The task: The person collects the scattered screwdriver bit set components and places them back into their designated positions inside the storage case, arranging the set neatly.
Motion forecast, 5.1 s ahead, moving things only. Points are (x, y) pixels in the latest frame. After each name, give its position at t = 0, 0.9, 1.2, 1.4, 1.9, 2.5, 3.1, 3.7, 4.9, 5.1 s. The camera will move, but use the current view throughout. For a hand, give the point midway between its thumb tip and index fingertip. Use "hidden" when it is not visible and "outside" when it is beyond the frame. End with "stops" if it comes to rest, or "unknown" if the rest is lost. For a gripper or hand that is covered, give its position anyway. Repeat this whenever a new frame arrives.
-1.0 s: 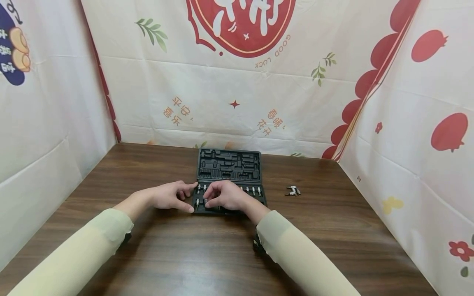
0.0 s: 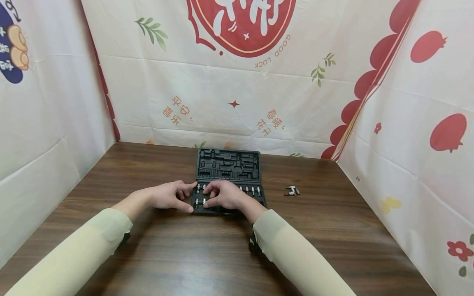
right hand: (211, 199) (211, 200) (210, 199) (211, 200) (211, 199) (233, 195) (270, 191) (303, 188) (304, 190) (307, 192)

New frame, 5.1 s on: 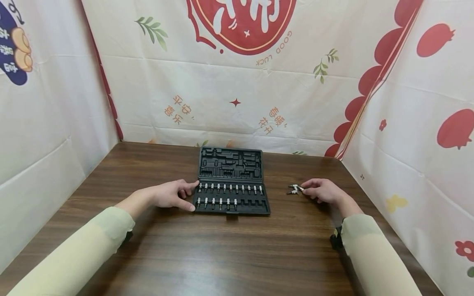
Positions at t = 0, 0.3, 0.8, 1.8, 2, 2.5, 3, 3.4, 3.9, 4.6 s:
silver socket screwdriver bit: (301, 189) (304, 189) (309, 187) (289, 181) (282, 181) (266, 183) (255, 186) (249, 190) (245, 198) (243, 202)
right hand: (310, 190) (316, 192) (319, 190) (297, 178) (289, 181) (273, 183) (263, 185) (257, 189) (252, 197) (250, 203)

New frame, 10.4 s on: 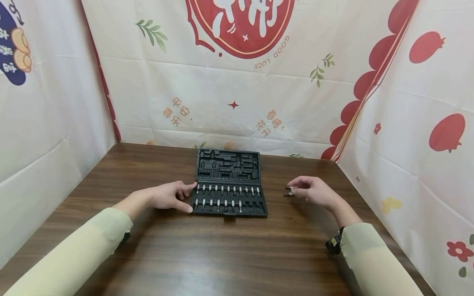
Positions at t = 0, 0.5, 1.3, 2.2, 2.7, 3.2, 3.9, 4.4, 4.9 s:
silver socket bit with black tip: (290, 195) (290, 195) (290, 194) (290, 183) (284, 182) (280, 181) (263, 186) (254, 194) (251, 199)
right hand: (298, 189) (304, 189) (297, 196) (297, 185) (291, 180) (286, 179) (270, 187) (262, 194) (259, 199)

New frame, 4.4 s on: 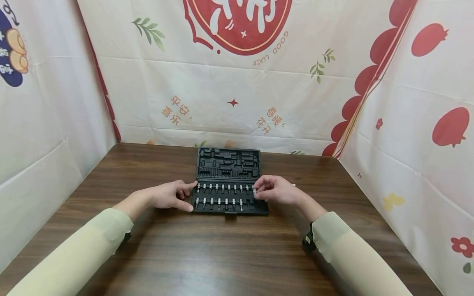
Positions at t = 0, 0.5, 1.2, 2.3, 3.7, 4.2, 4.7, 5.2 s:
silver socket bit with black tip: (255, 192) (251, 198) (249, 202) stops
right hand: (262, 192) (259, 197) (257, 201) (255, 199) stops

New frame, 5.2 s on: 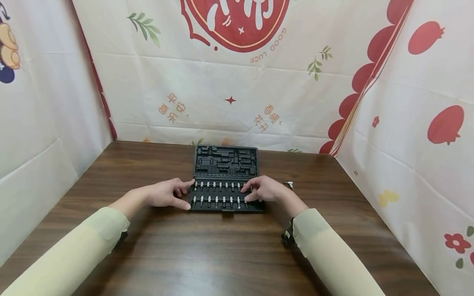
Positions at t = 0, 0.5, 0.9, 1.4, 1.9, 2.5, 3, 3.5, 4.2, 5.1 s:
silver socket screwdriver bit: (291, 187) (291, 187) (291, 187) (291, 187) (291, 187) (292, 188) (292, 189) (292, 190) (289, 186) (273, 178)
right hand: (251, 196) (259, 190) (280, 181) (299, 180) (300, 185) (299, 188) (299, 190) (300, 192) (295, 185) (279, 178)

